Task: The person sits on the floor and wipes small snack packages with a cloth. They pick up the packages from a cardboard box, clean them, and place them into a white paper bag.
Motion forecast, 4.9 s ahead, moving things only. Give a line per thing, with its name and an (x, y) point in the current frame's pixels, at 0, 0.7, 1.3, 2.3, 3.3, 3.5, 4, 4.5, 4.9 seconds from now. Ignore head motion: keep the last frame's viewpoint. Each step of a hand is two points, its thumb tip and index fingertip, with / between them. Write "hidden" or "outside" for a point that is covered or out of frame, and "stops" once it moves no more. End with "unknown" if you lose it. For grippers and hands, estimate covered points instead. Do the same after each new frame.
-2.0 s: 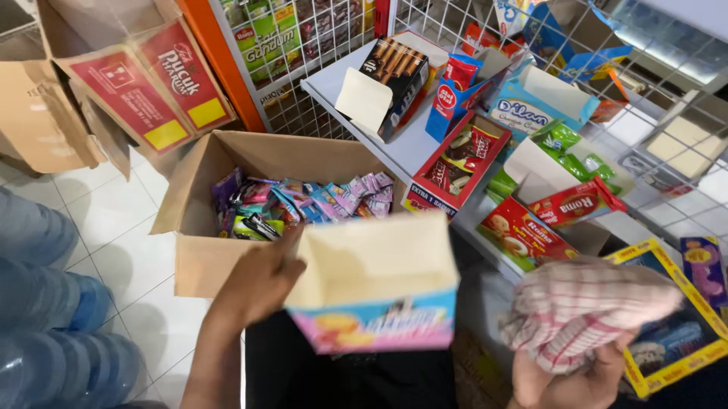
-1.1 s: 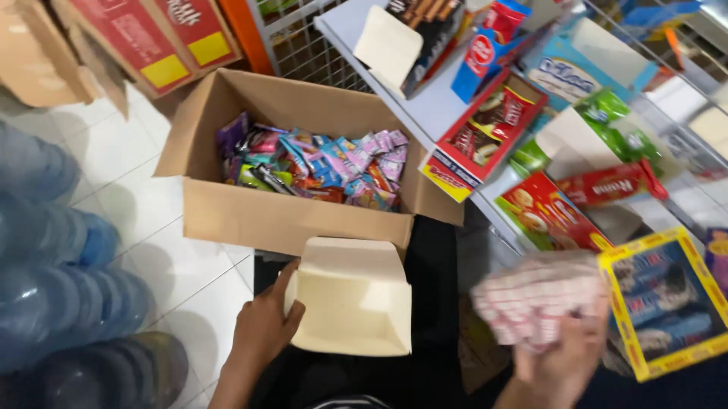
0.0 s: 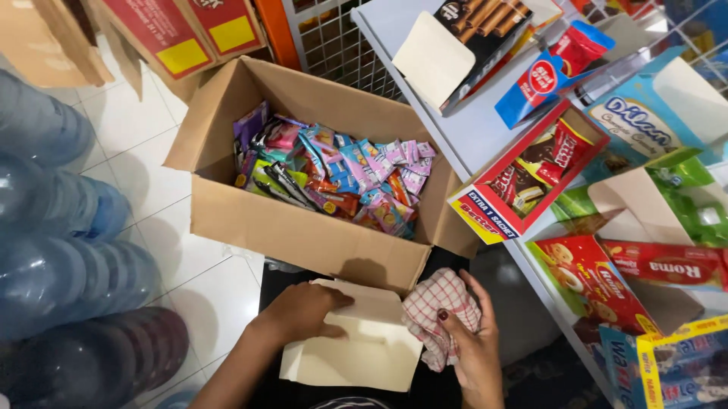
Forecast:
blue and pink display box with white interior: (353, 341) (368, 319) (363, 334) (345, 330) stops
red and white checkered cloth: (439, 314) (478, 310) (473, 309) (404, 292) (462, 324) (471, 329) (432, 269) (353, 276) (364, 289)
blue and pink Dilan snack packet: (387, 212) (387, 212) (387, 212) (387, 212) (387, 212) (390, 213) (377, 220) (350, 277) (356, 298)
left hand: (344, 338)/(349, 298) (345, 298)/(347, 270) (342, 296)/(349, 289) (388, 296)/(386, 268) (379, 218)/(373, 198) (381, 214)/(373, 203) (347, 230)/(339, 228) (334, 281)/(346, 243) (333, 285)/(356, 249)
right hand: (440, 314)/(461, 276) (478, 315)/(521, 282) (486, 309)/(506, 287) (401, 304)/(453, 251) unknown

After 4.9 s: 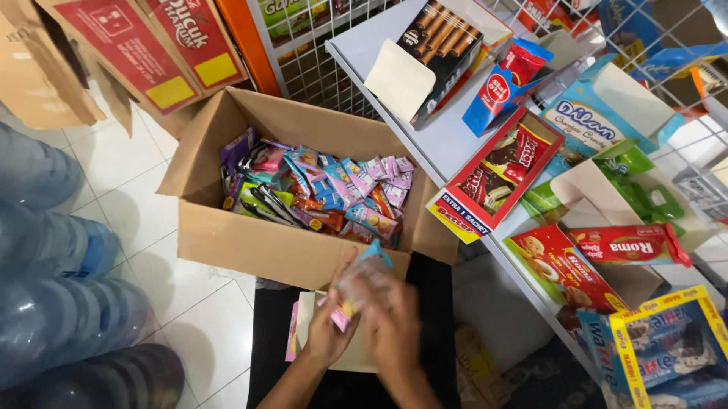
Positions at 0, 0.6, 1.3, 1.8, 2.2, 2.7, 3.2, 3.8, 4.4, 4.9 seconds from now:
blue and pink display box with white interior: (347, 344) (347, 344) (376, 396) (457, 385) (498, 383) (470, 346) (496, 344) stops
red and white checkered cloth: (366, 290) (347, 311) (406, 351) (504, 342) (544, 361) (487, 308) (542, 316) (425, 318) (455, 299) (495, 295)
blue and pink Dilan snack packet: (359, 284) (352, 281) (329, 339) (443, 338) (488, 305) (458, 288) (487, 287) (488, 288) (492, 285) (476, 280)
left hand: (337, 290)/(356, 256) (315, 284)/(344, 258) (269, 347)/(303, 300) (342, 318)/(390, 275) (427, 278)/(461, 268) (390, 268)/(430, 262) (421, 281)/(447, 266) (400, 274)/(444, 253) (404, 275)/(445, 254) (401, 264)/(437, 252)
right hand: (369, 304)/(361, 275) (361, 324)/(346, 300) (428, 360)/(410, 332) (506, 371)/(506, 318) (531, 378)/(550, 328) (495, 320)/(491, 288) (519, 328)/(548, 292) (431, 337)/(431, 307) (438, 320)/(438, 288) (470, 305)/(481, 277)

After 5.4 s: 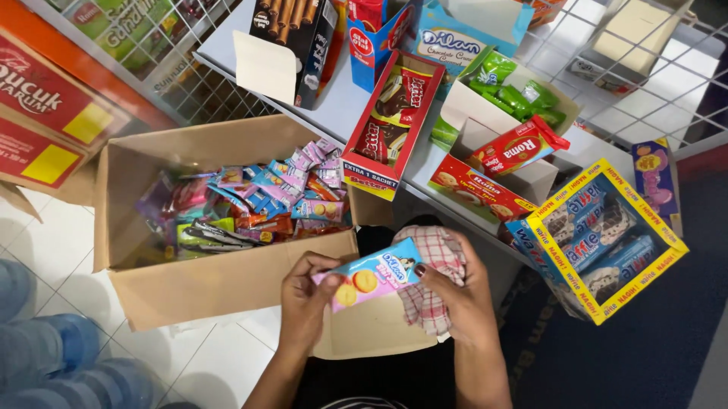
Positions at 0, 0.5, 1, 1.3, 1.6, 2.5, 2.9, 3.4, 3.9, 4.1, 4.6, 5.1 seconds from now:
blue and pink display box with white interior: (370, 325) (370, 325) (414, 307) (396, 320) stops
red and white checkered cloth: (432, 273) (452, 279) (584, 346) (528, 305) (451, 283) (367, 342) (377, 328) (379, 334) (377, 358) (438, 337) (365, 325) (369, 341)
blue and pink Dilan snack packet: (370, 275) (390, 261) (517, 293) (460, 261) (404, 263) (341, 266) (338, 279) (358, 279) (337, 283) (364, 288) (332, 281) (328, 282)
left hand: (331, 275)/(345, 269) (349, 292)/(322, 245) (367, 276)/(376, 255) (395, 282)/(385, 218) (422, 317)/(419, 270) (316, 299)/(344, 236) (310, 296)/(344, 242) (311, 313)/(368, 255) (310, 288)/(338, 243) (357, 300)/(352, 251) (307, 299)/(343, 247) (307, 300)/(341, 259)
right hand: (418, 272)/(429, 234) (440, 275)/(461, 239) (569, 336)/(614, 306) (506, 301)/(542, 267) (442, 286)/(462, 236) (367, 348)/(353, 334) (384, 354)/(363, 323) (381, 354)/(353, 326) (372, 370)/(360, 356) (419, 359)/(411, 329) (370, 348)/(346, 320) (388, 370)/(360, 337)

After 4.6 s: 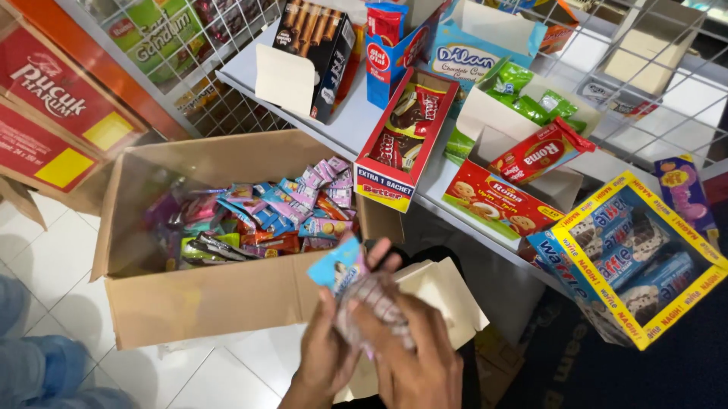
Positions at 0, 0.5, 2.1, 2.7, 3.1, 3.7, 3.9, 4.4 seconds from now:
red and white checkered cloth: (375, 315) (378, 335) hidden hidden (413, 316) (436, 317) (437, 289) (437, 286)
blue and pink Dilan snack packet: (344, 278) (340, 280) (443, 281) stops
blue and pink Dilan snack packet: (325, 228) (325, 228) (325, 228) (339, 208) (339, 257) (420, 286) (404, 292) (398, 302)
left hand: (321, 282)/(358, 240) (320, 286)/(355, 255) (331, 196)/(341, 184) (334, 217)/(332, 208) (338, 256)/(329, 211) (379, 280)/(436, 261) (371, 285)/(406, 262) (383, 297)/(402, 268)
right hand: (379, 340)/(358, 306) (395, 368)/(370, 328) unknown

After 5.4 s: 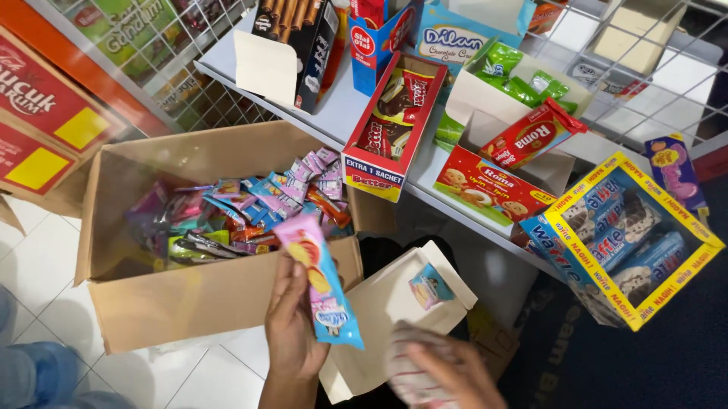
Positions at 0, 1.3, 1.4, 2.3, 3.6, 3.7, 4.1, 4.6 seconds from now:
red and white checkered cloth: (421, 364) (429, 336) (392, 357) (466, 309) hidden hidden (398, 330) (414, 326)
blue and pink Dilan snack packet: (318, 281) (394, 309) (384, 290) (402, 328) (392, 283) (379, 287) (389, 274) (393, 284)
left hand: (290, 265)/(298, 233) (375, 355)/(401, 268) (355, 349)/(385, 259) (376, 354)/(406, 284) (349, 313)/(363, 254) (355, 316)/(363, 260) (349, 331)/(379, 257) (377, 337)/(386, 257)
right hand: (420, 354)/(401, 334) (413, 344)/(425, 301) (380, 361)/(414, 315) (459, 324)/(468, 283) unknown

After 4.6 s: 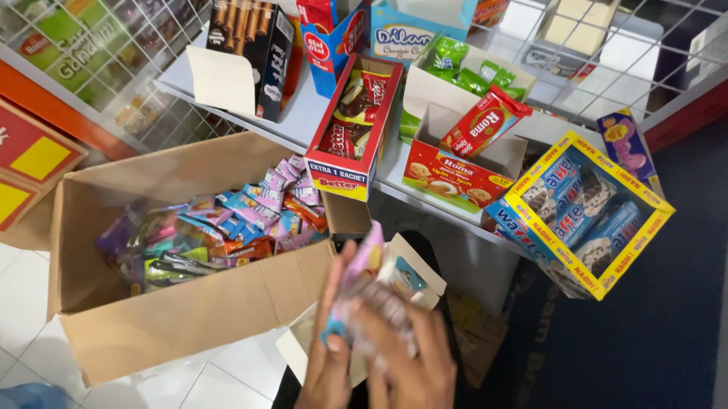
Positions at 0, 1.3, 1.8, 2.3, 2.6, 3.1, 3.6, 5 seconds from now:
red and white checkered cloth: (378, 320) (389, 305) (381, 295) (380, 324) (363, 349) (360, 350) (469, 337) (503, 371)
blue and pink Dilan snack packet: (354, 282) (346, 296) (343, 296) (354, 304) (368, 292) (354, 291) (370, 354) (388, 299)
left hand: (334, 337)/(345, 255) (277, 332)/(337, 264) (275, 349)/(343, 263) (290, 346)/(355, 270) (318, 332)/(370, 274) (319, 316)/(345, 275) (339, 346)/(346, 312) (382, 306)/(392, 273)
right hand: (385, 335)/(368, 294) (385, 326)/(363, 297) (370, 325)/(364, 293) (376, 344)/(367, 316) (366, 367)/(357, 323) (373, 365)/(358, 326) (478, 335)/(495, 298) (504, 374)/(515, 338)

